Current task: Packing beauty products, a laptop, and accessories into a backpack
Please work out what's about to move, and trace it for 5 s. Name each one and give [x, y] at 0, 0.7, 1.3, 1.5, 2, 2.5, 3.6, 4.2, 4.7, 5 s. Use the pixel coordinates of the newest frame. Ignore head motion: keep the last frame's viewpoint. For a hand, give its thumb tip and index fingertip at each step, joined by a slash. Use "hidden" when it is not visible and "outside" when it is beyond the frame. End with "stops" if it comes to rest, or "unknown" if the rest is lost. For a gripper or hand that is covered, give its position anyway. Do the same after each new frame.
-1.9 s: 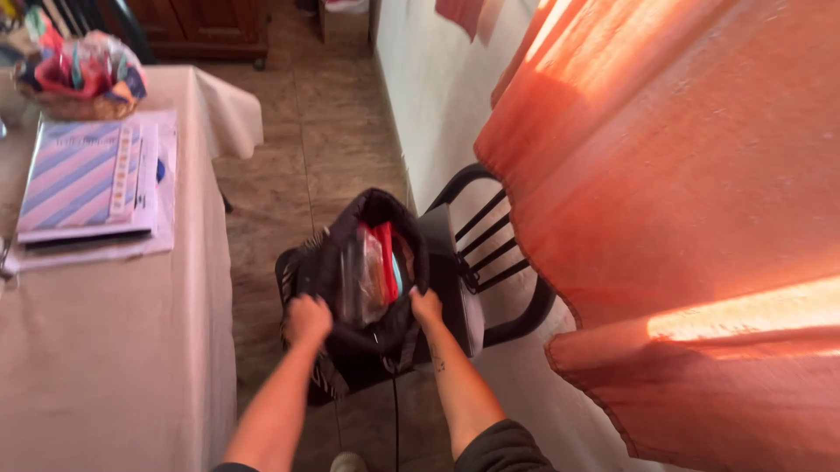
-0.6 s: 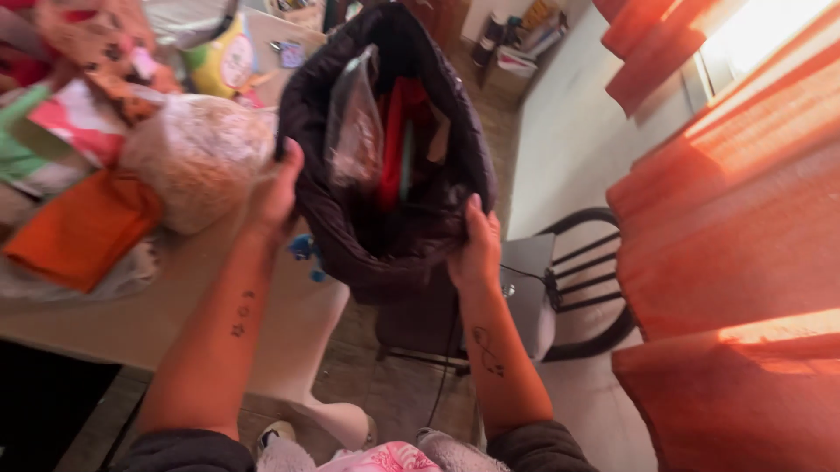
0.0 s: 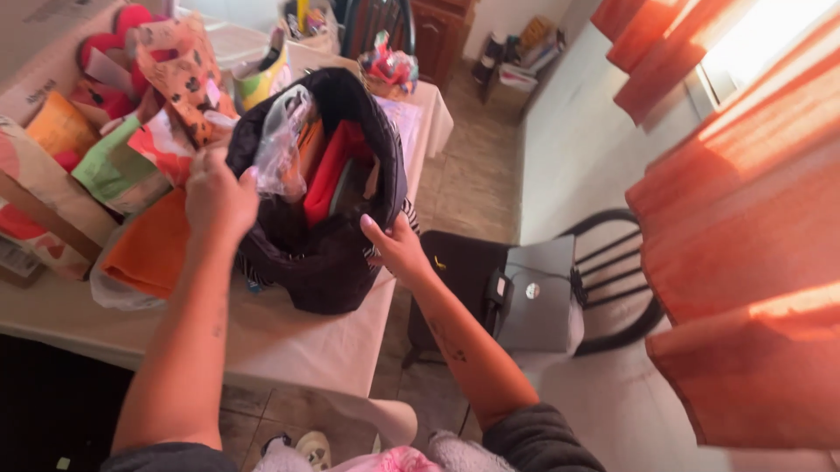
black bag with zebra-print straps: [322, 190] [284, 196] stops
silver HP laptop: [538, 295] [538, 295] [538, 295] [537, 297] [543, 294] [493, 288] [468, 305] stops
white tulle fabric: [576, 325] [576, 325] [576, 325] [576, 325] [576, 325] [576, 325] [580, 291] [592, 252] [557, 218] [522, 188]
left hand: [251, 172]/[222, 151] [506, 321]/[504, 313] [500, 339]/[496, 335] [493, 336]/[487, 330] [494, 316]/[477, 311] [485, 302]/[476, 300] [495, 308]/[490, 294] [509, 244]/[505, 232] [496, 229]/[491, 221] [465, 194]/[466, 168]
right hand: [361, 215]/[372, 214] [525, 318]/[535, 320] [551, 337]/[565, 340] [549, 331]/[566, 335] [553, 327]/[563, 329] [508, 320]/[511, 319] [627, 280]/[626, 276] [660, 181]/[705, 194] [629, 146]/[663, 162] [648, 166]/[713, 135]

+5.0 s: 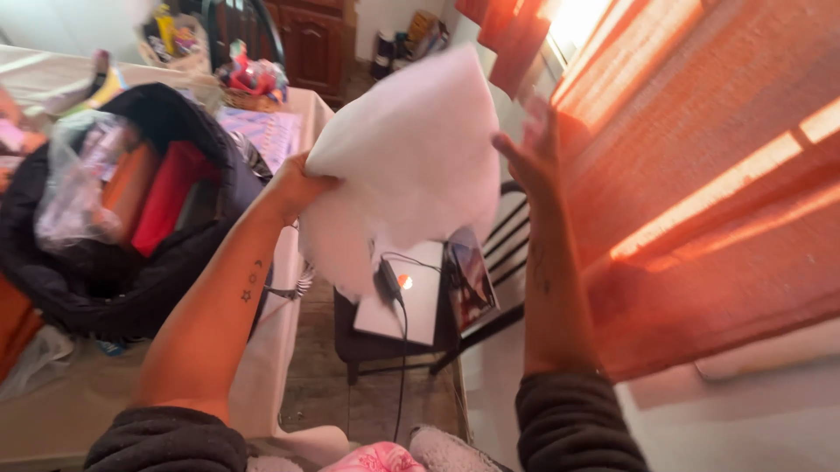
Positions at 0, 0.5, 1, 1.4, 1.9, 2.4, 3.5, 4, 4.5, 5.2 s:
black bag with zebra-print straps: [131, 216] [131, 216] [131, 216] [149, 233] [189, 245] [199, 227] [238, 240] [232, 234] [233, 227] [218, 229]
white tulle fabric: [400, 170] [332, 161] [353, 197] [373, 193] [109, 21] [127, 231] [181, 225] [234, 212] [259, 189] [218, 209]
left hand: [344, 185]/[341, 161] [311, 141]/[322, 126] [341, 189]/[345, 195] [253, 189]/[262, 166] [227, 249]/[223, 245] [178, 201]/[194, 204] [216, 258]/[209, 246] [151, 331]/[145, 294] [115, 290]/[112, 301] [160, 303]/[152, 281]
right hand: [489, 128]/[536, 92] [428, 157]/[361, 151] [422, 143]/[444, 102] [426, 165]/[408, 143] [255, 16]/[261, 17] [175, 225]/[173, 226] [164, 200]/[158, 189] [179, 243]/[195, 237] [225, 284]/[226, 282] [232, 220]/[225, 193]

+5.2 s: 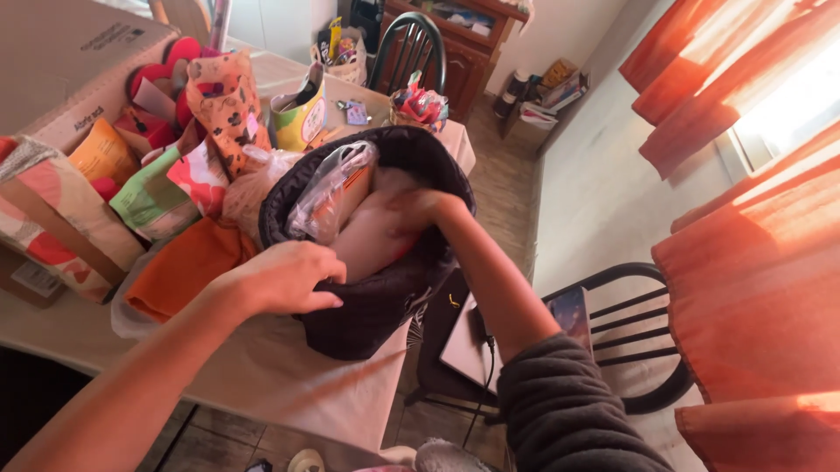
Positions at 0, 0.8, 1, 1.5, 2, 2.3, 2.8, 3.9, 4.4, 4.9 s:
black bag with zebra-print straps: [367, 240] [373, 252] [373, 252] [373, 252] [373, 252] [373, 252] [373, 252] [350, 241] [369, 268] [390, 271]
white tulle fabric: [381, 226] [362, 216] stops
Eiffel Tower spiral notebook: [570, 321] [570, 321] [570, 321] [570, 321] [571, 332] [579, 337] [625, 293] [552, 250] [552, 192] [449, 157]
left hand: [339, 311]/[334, 287] [446, 301]/[461, 257] [491, 334]/[510, 298] [510, 385]/[515, 367] [501, 368]/[503, 352] [498, 362]/[499, 346] [546, 313]/[531, 293] [327, 198]/[300, 187] [362, 240]/[366, 238] [392, 258]/[364, 252]
right hand: [388, 238]/[384, 209] [465, 263]/[475, 222] [505, 301]/[517, 275] [567, 373]/[576, 374] [568, 372]/[575, 379] [590, 366]/[586, 366] [677, 365]/[677, 362] [626, 306]/[638, 289] [561, 227]/[570, 208] [450, 194]/[485, 157]

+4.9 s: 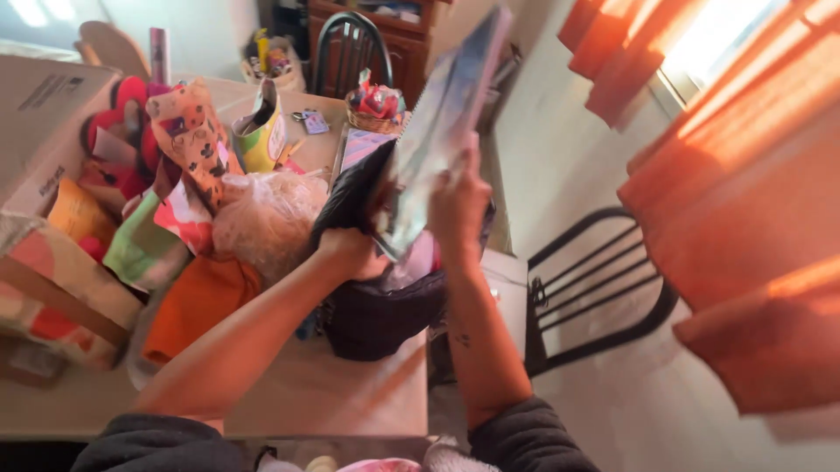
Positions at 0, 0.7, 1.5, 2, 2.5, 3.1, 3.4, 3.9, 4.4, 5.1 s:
black bag with zebra-print straps: [387, 262] [390, 245] [388, 234] [383, 241] [343, 203] [343, 218] stops
Eiffel Tower spiral notebook: [440, 138] [398, 142] [356, 169] [286, 156] stops
left hand: [394, 248]/[364, 248] [337, 212]/[333, 224] [321, 204]/[320, 221] [326, 175]/[316, 184] [278, 163]/[267, 171] [429, 296]/[425, 292] [465, 349]/[464, 344] [512, 348]/[510, 343] [491, 326]/[477, 317] [484, 299]/[449, 303]
right hand: [447, 173]/[471, 131] [377, 197]/[399, 166] [344, 179]/[362, 145] [446, 201]/[466, 214] [415, 169]/[416, 168] [521, 260]/[511, 256] [548, 335]/[546, 330] [543, 336]/[541, 334] [513, 335]/[516, 338] [513, 326]/[512, 336]

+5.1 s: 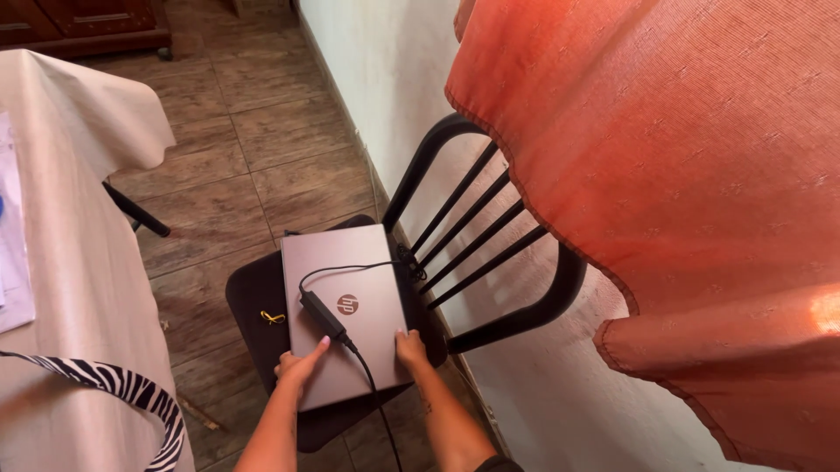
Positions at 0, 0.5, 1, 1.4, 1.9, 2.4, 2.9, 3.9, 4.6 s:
silver HP laptop: [345, 312] [371, 345] outside outside outside outside outside outside outside
black laptop charger with cable: [322, 315] [322, 315] [476, 462] outside outside outside outside outside outside
left hand: [330, 335]/[289, 353] [329, 377]/[334, 385] outside outside outside outside outside outside outside
right hand: [399, 326]/[405, 334] [444, 352]/[450, 366] outside outside outside outside outside outside outside

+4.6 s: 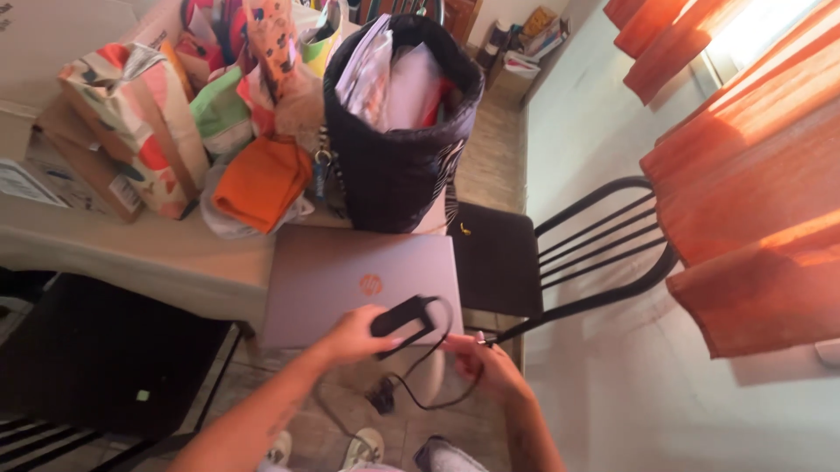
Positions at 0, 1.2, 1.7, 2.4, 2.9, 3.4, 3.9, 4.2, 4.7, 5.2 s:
silver HP laptop: [365, 287] [365, 287] [355, 299] [341, 271] [328, 268] [328, 268] [328, 268] [328, 268] hidden hidden
black laptop charger with cable: [402, 324] [377, 360] [352, 346] [324, 301] [376, 294] [398, 320] outside outside outside outside
folded orange cloth on a plastic bag: [260, 186] [259, 192] [250, 180] [254, 179] [223, 182] [223, 182] hidden hidden hidden hidden
left hand: [398, 343]/[392, 321] [224, 210]/[223, 225] [204, 186]/[206, 196] [209, 196]/[208, 203] [268, 252]/[260, 241] [366, 343]/[394, 331] outside outside outside outside
right hand: [476, 333]/[442, 338] [377, 338]/[365, 344] [342, 323]/[335, 328] [312, 288]/[305, 299] [361, 284]/[343, 297] [375, 315]/[379, 311] outside outside outside outside

